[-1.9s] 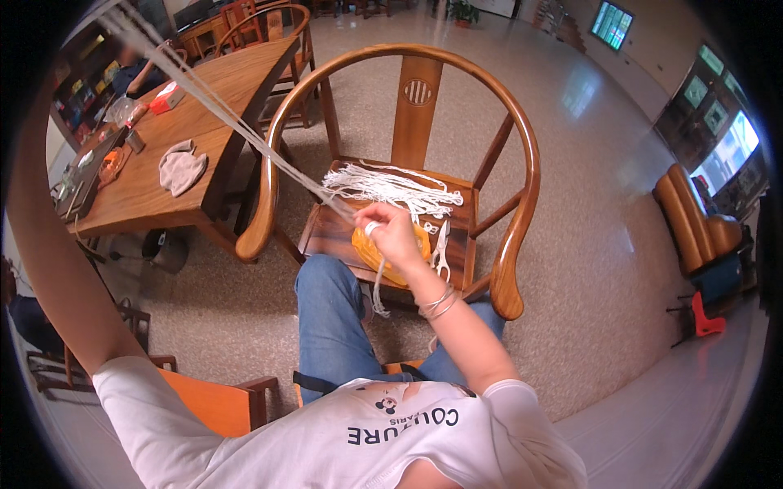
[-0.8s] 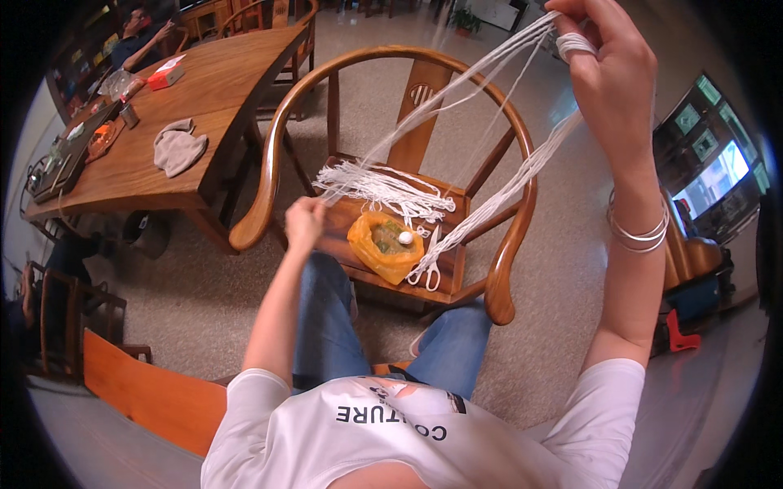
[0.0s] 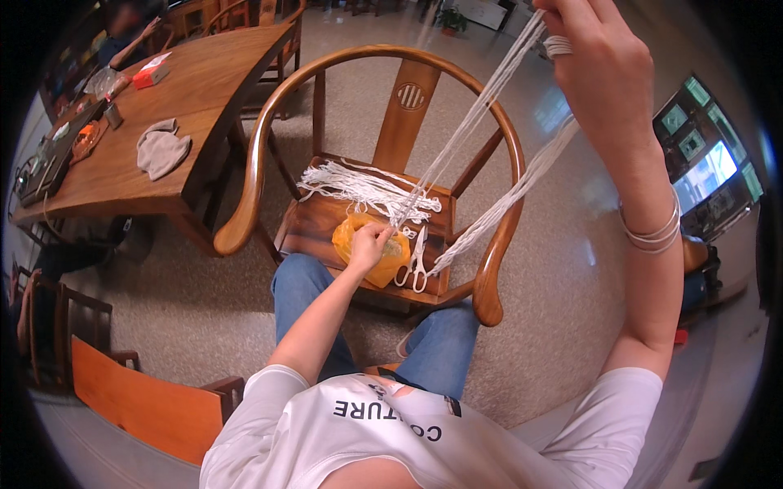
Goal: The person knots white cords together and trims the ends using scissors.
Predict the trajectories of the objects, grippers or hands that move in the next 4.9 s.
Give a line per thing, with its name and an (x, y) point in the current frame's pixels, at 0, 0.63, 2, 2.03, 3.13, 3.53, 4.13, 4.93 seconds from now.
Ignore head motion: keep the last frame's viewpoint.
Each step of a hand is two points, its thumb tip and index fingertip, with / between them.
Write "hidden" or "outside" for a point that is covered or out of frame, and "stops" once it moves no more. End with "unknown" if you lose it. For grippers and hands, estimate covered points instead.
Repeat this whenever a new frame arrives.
white cord bundle: (514, 59) (536, 55) (492, 113) (492, 114) (456, 206) (457, 201) (465, 207) (446, 211)
left hand: (391, 231)/(390, 232) (399, 237)/(403, 243) (465, 123)/(489, 135) (465, 126)/(488, 139) (443, 190)/(436, 199) (442, 191)/(434, 196) (440, 195)/(431, 194) (431, 194)/(427, 197)
right hand: (561, 18)/(563, 16) (557, 12)/(554, 3) (518, 105)/(513, 95) (518, 109)/(514, 99) (460, 211)/(453, 209) (464, 204)/(462, 207) (466, 203)/(466, 189) (455, 217)/(443, 212)

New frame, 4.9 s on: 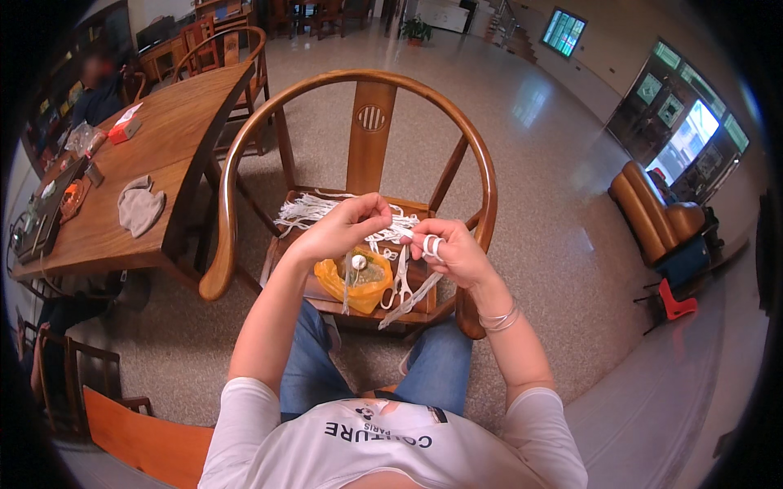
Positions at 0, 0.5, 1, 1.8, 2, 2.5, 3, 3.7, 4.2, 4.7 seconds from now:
white cord bundle: (409, 233) (401, 229) (392, 228) (390, 236) (390, 238) (392, 243) (392, 248) (392, 258) (393, 255) (396, 251)
left hand: (390, 219)/(388, 222) (394, 229)/(394, 227) (381, 221)/(382, 223) (376, 227)/(378, 230) (380, 234)/(382, 238) (387, 243)/(389, 245) stops
right hand: (418, 238)/(406, 235) (404, 242)/(398, 219) (400, 247)/(405, 229) (396, 242)/(396, 240) (396, 243)/(395, 237) (395, 244)/(392, 237) (397, 248)/(391, 234) (394, 256)/(395, 248) (395, 249)/(398, 243) (400, 251)/(402, 244)

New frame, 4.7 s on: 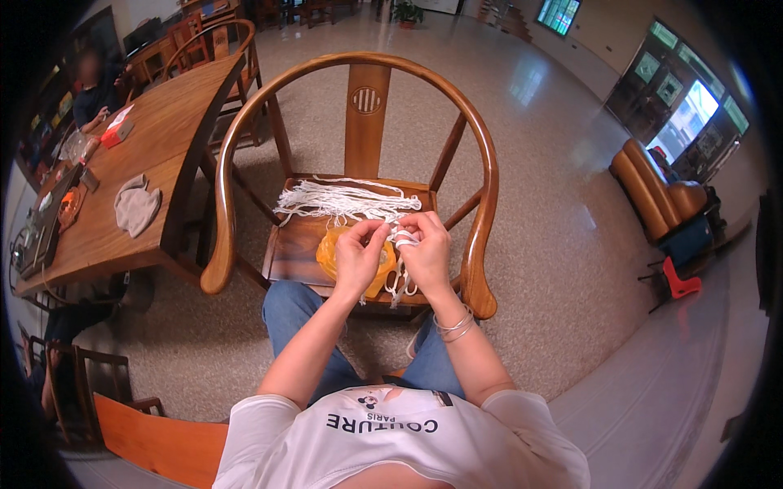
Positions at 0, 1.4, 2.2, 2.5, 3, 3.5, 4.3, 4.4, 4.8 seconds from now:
white cord bundle: (398, 232) (411, 228) stops
left hand: (385, 227)/(387, 227) (399, 241)/(400, 237) (400, 240)/(400, 241) (404, 243)/(404, 245) (401, 244)/(402, 244) (401, 244)/(402, 243) (406, 235)/(406, 235) stops
right hand: (401, 232)/(404, 225) (426, 216)/(427, 210) (426, 217)/(432, 211) (426, 217)/(431, 211) (428, 217)/(431, 208) (429, 216)/(430, 207) (417, 223)/(419, 217) stops

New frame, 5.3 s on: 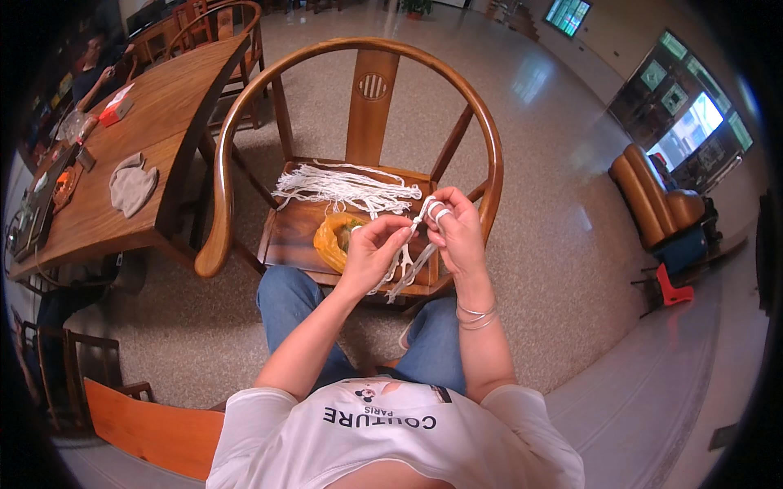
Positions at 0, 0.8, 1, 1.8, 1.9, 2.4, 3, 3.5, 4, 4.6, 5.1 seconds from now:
left hand: (407, 230)/(410, 226) (402, 227)/(403, 220) (403, 229)/(402, 221) (398, 233)/(400, 223) (397, 232)/(400, 223) (392, 239)/(400, 227) (392, 232)/(398, 221) (393, 230)/(396, 223) (390, 239)/(401, 222) (392, 235)/(400, 219) (394, 224)/(394, 219)
right hand: (429, 206)/(431, 201) (420, 229)/(423, 224) (420, 231)/(420, 223) (418, 238)/(422, 230) (418, 238)/(421, 230) (418, 237)/(420, 231) (416, 234)/(419, 229) stops

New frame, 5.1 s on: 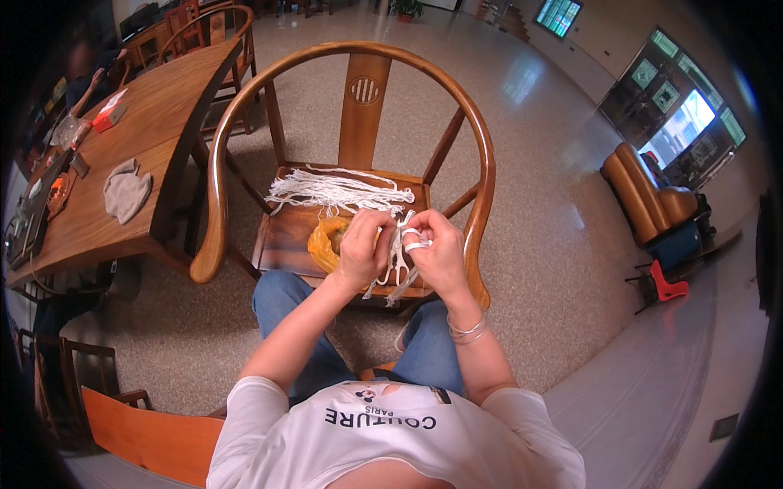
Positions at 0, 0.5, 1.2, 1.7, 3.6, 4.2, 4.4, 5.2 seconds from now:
white cord bundle: (403, 226) (404, 222) (409, 217) (415, 212) (426, 236) (416, 219) (415, 221) (455, 166)
left hand: (389, 227)/(388, 222) (395, 224)/(395, 216) (399, 223)/(403, 216) (401, 223)/(406, 219) (391, 221)/(392, 212) (400, 233)/(398, 229) (399, 238)/(400, 231) (377, 251)/(383, 254)
right hand: (410, 231)/(413, 228) (414, 229)/(416, 223) (415, 216)/(415, 211) (423, 210)/(425, 206) (428, 214)/(432, 208) (422, 206)/(429, 201) (426, 203)/(431, 200) (473, 137)/(467, 133)

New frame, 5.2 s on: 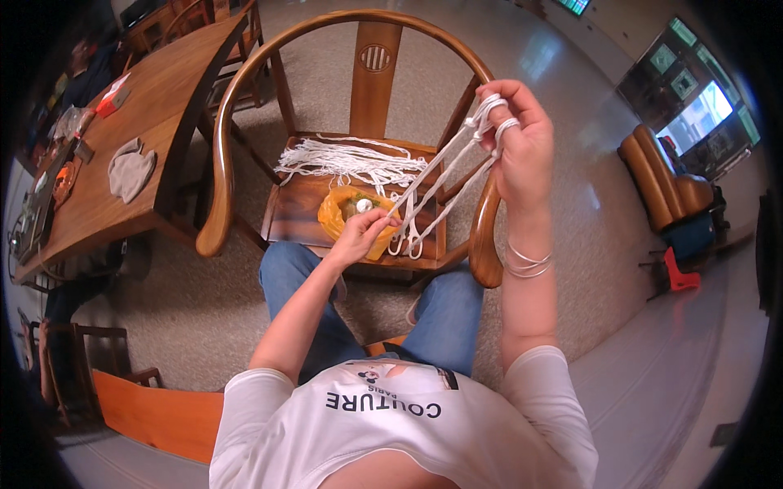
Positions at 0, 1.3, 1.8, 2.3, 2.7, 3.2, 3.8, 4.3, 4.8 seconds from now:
white cord bundle: (471, 132) (422, 249) (388, 217) (401, 230) (392, 238) (384, 235) (381, 236) (383, 233) (381, 229)
white scissors: (409, 230) (409, 230) (410, 216) (403, 252) (414, 287) (375, 274) (374, 264) (375, 261) (402, 246)
left hand: (389, 220)/(396, 223) (333, 187)/(336, 192) (348, 186)/(353, 190) (349, 185)/(355, 189) (332, 186)/(337, 187) (325, 190)/(330, 193) (327, 196)/(332, 198) (353, 200)/(359, 209) (362, 214)/(363, 222)
right hand: (490, 100)/(483, 95) (445, 248)/(442, 241) (400, 238)/(410, 235) (400, 268)/(405, 275) (412, 321)/(410, 316) (389, 305)/(368, 308) (377, 288)/(367, 295) (376, 291)/(370, 294) (406, 267)/(384, 276)

